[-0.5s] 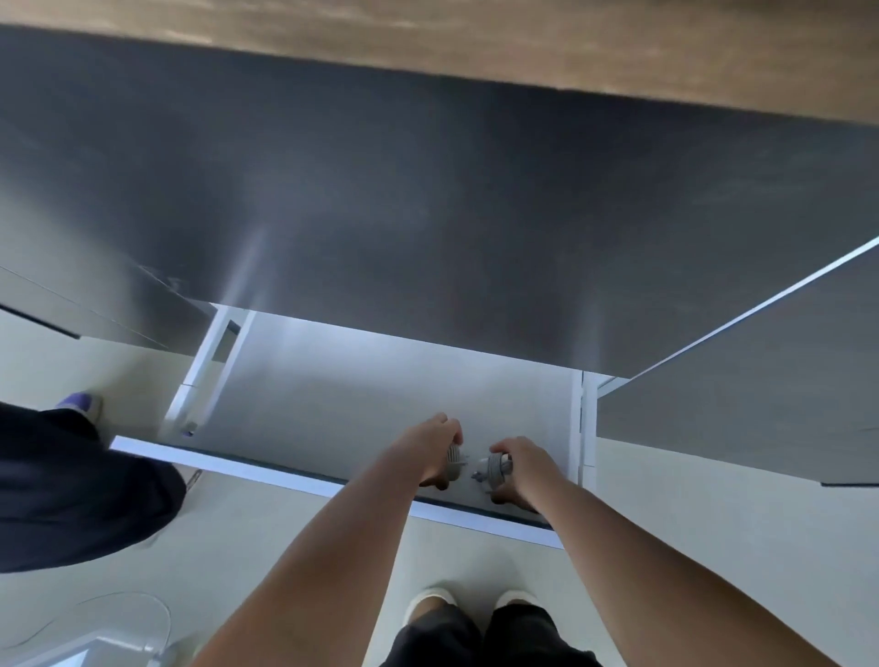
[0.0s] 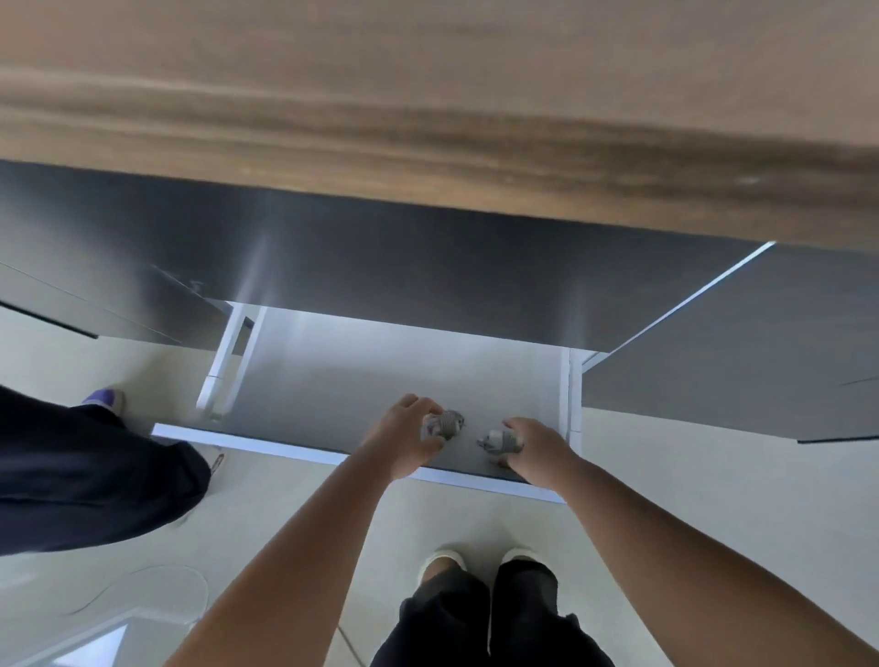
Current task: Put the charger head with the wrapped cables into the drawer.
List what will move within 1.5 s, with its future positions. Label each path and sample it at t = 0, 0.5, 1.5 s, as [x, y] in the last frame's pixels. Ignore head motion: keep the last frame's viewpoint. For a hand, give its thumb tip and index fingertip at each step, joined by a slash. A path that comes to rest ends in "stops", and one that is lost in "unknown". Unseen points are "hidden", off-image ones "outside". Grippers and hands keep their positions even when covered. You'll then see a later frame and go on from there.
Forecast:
white drawer with dark front: [385, 396] [374, 401] [394, 344]
left hand: [440, 440]/[440, 414] [389, 484]/[397, 484] [370, 414]/[380, 401]
right hand: [503, 459]/[505, 421] [553, 522]/[544, 529] [595, 454]/[585, 430]

